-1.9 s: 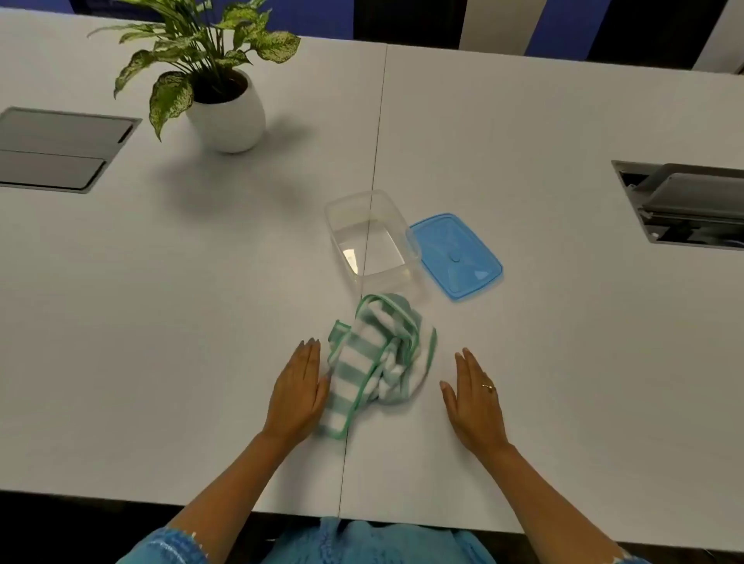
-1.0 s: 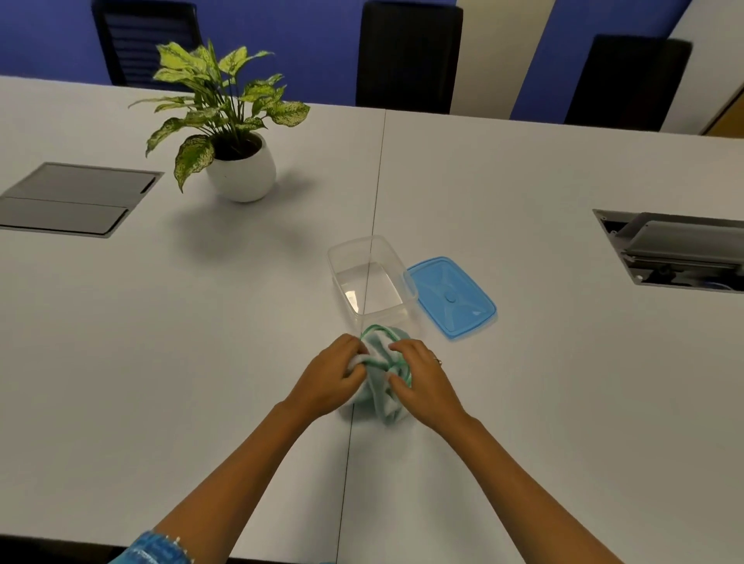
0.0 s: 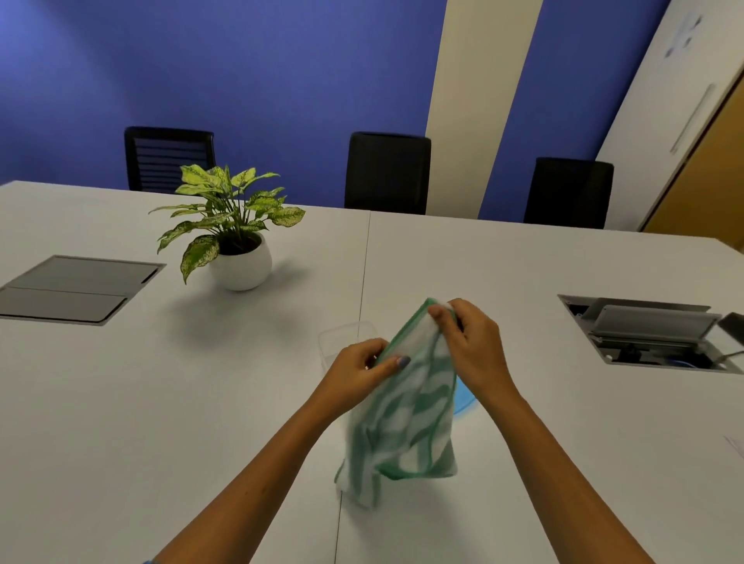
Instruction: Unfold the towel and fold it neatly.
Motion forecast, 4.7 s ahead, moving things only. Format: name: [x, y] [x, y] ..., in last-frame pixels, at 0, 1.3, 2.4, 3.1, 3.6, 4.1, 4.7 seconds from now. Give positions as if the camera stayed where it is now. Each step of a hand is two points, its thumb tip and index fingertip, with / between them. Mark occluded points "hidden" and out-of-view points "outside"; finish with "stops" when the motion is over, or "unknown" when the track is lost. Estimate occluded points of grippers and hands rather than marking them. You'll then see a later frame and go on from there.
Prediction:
green and white striped towel: [405, 413] [424, 387] [416, 349] [403, 365] [396, 374] [402, 382] [394, 381]
left hand: [407, 355]/[399, 364] [431, 244]/[431, 211] [314, 222]/[322, 214] [387, 202]/[374, 204] [425, 222]/[421, 216] [421, 217]/[404, 200] [422, 202]/[415, 195]
right hand: [433, 305]/[450, 333] [422, 235]/[427, 223] [553, 257]/[548, 249] [477, 214]/[482, 227] [433, 220]/[434, 219] [431, 221]/[429, 224] [424, 225]/[431, 217]

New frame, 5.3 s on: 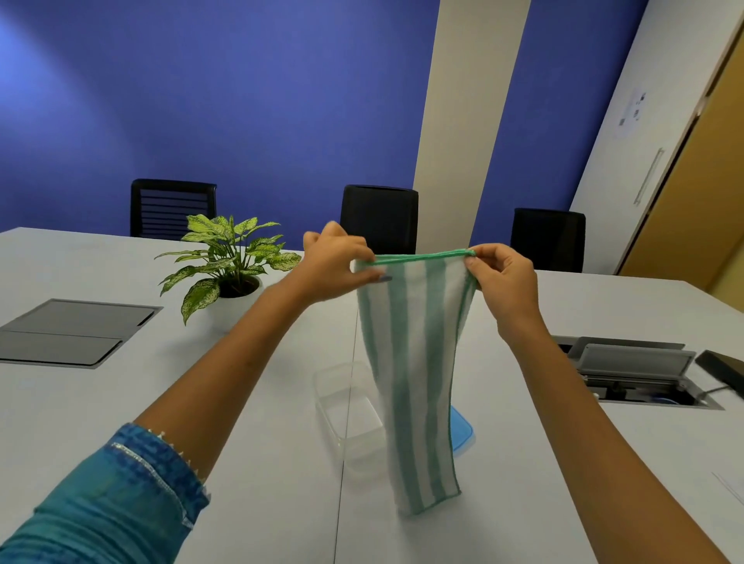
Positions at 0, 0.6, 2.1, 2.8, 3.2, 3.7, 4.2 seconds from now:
green and white striped towel: [416, 372] [398, 361] [392, 363] [376, 316] [371, 322] [367, 322] [394, 351]
left hand: [389, 274]/[377, 264] [421, 225]/[420, 202] [432, 215]/[427, 216] [417, 153]/[404, 159] [413, 147]/[401, 150] [398, 147]/[385, 152] [354, 237]/[349, 227]
right hand: [469, 254]/[467, 251] [443, 233]/[440, 228] [424, 278]/[423, 270] [422, 320]/[421, 317] [414, 330]/[417, 333] [413, 339]/[414, 333] [426, 326]/[422, 329]

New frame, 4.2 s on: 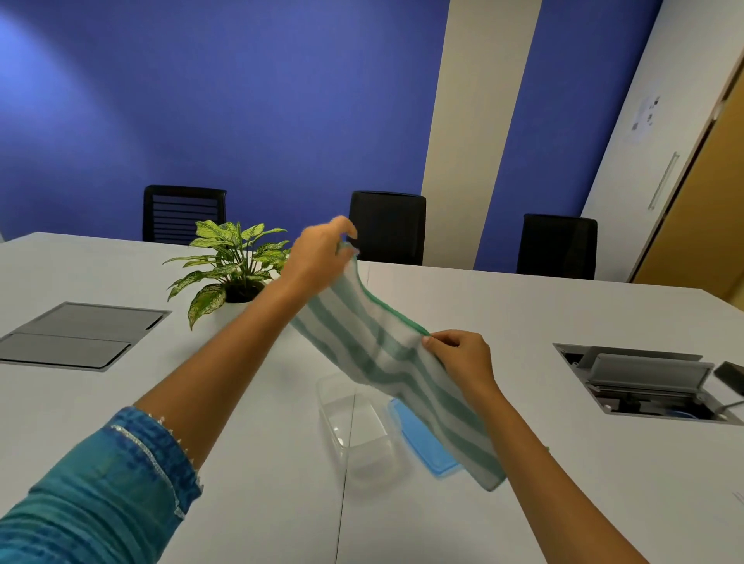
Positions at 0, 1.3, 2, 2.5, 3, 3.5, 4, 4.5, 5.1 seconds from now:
green and white striped towel: [395, 361] [396, 373] [384, 339] [359, 328] [368, 349] [384, 375] [396, 406] [398, 404] [403, 399]
left hand: [355, 245]/[351, 235] [410, 296]/[405, 297] [368, 263]/[368, 266] [320, 276]/[321, 282] [326, 315]/[324, 317] [295, 293]/[285, 299] [389, 326]/[385, 325] [406, 324]/[404, 324] [400, 317]/[400, 317]
right hand: [428, 335]/[424, 338] [420, 339]/[419, 329] [444, 357]/[444, 358] [455, 346]/[455, 346] [469, 326]/[466, 323] [491, 312]/[492, 311] [414, 330]/[415, 328] [412, 332]/[412, 329] [403, 327]/[408, 319]

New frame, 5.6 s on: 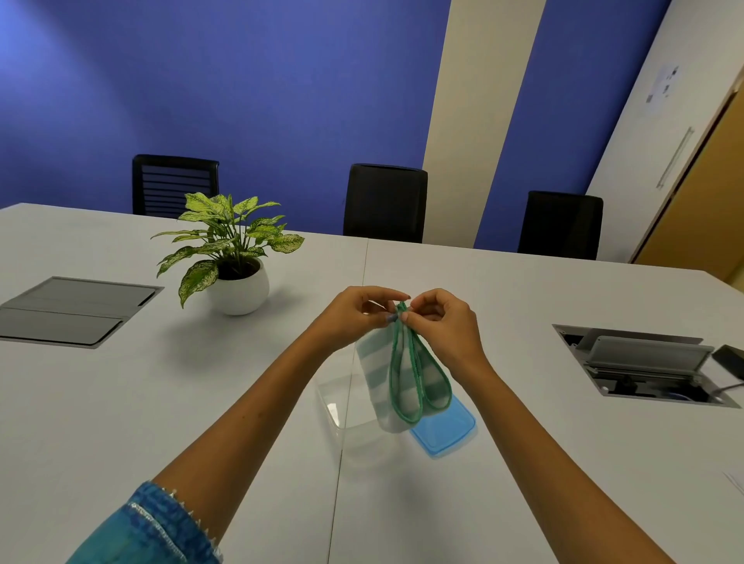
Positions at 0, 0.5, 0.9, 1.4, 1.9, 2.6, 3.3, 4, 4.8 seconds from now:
green and white striped towel: [402, 374] [400, 371] [408, 376] [394, 371] [375, 360] [408, 364] [376, 377] [349, 339] [321, 331]
left hand: [397, 310]/[407, 295] [398, 309]/[409, 292] [401, 308]/[407, 296] [386, 300]/[398, 291] [350, 291]/[361, 283] [344, 314]/[358, 303] [399, 313]/[386, 311] [375, 247]/[358, 267] [291, 238]/[277, 266]
right hand: [405, 309]/[412, 302] [407, 304]/[412, 296] [406, 308]/[411, 299] [422, 332]/[421, 323] [433, 341]/[433, 341] [422, 310]/[436, 290] [419, 340]/[430, 333] [378, 372]/[379, 349] [386, 374]/[398, 370]

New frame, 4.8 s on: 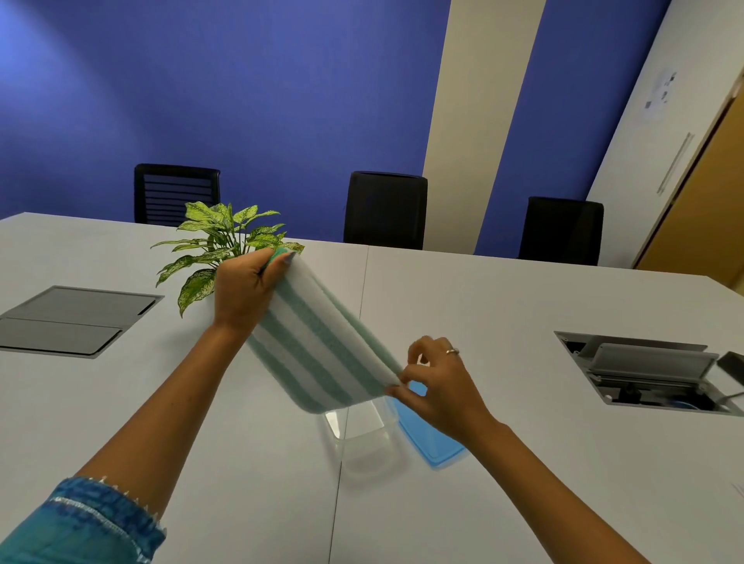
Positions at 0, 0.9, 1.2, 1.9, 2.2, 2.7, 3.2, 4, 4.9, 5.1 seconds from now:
green and white striped towel: [319, 343] [358, 361] [375, 374] [376, 378] [371, 354] [373, 358] [379, 347] [374, 372] [385, 430] [390, 444]
left hand: [288, 250]/[275, 277] [295, 307]/[293, 315] [317, 354]/[310, 343] [370, 329]/[370, 321] [350, 313]/[353, 302] [349, 315]/[352, 305] [361, 302]/[366, 293] [356, 281]/[364, 297] [357, 380]/[352, 381] [360, 397]/[344, 384]
right hand: [384, 386]/[398, 382] [432, 313]/[428, 306] [403, 309]/[395, 297] [444, 300]/[444, 304] [423, 313]/[417, 325] [393, 318]/[389, 315] [422, 298]/[427, 297] [403, 369]/[397, 356] [411, 405]/[433, 381] [416, 420]/[430, 392]

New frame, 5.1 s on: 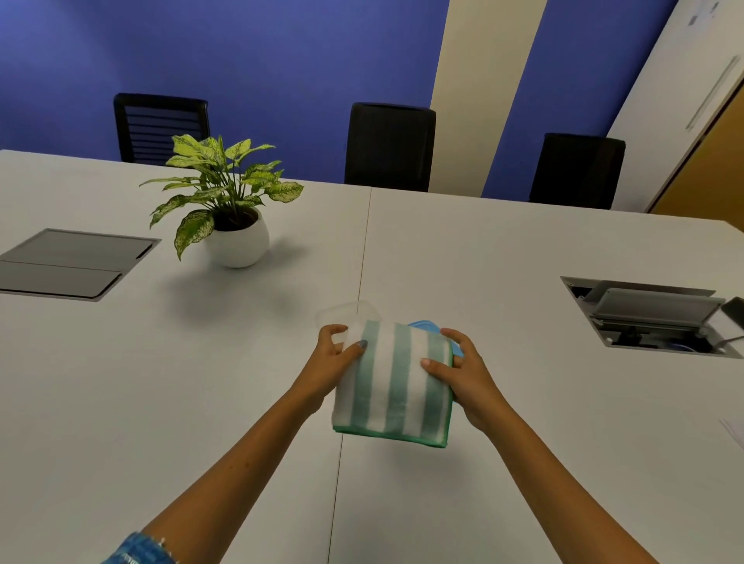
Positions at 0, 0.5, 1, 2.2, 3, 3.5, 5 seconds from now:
green and white striped towel: [395, 384] [391, 401] [394, 401] [383, 429] [376, 439] [371, 473] [375, 480]
left hand: [365, 339]/[349, 326] [368, 405]/[373, 362] [371, 386]/[370, 375] [354, 442]/[347, 417] [340, 414]/[331, 411] [355, 445]/[338, 433] [364, 455]/[362, 434]
right hand: [422, 361]/[436, 334] [414, 416]/[417, 363] [422, 404]/[430, 394] [417, 445]/[419, 420] [408, 449]/[418, 426] [394, 465]/[407, 448] [398, 460]/[399, 440]

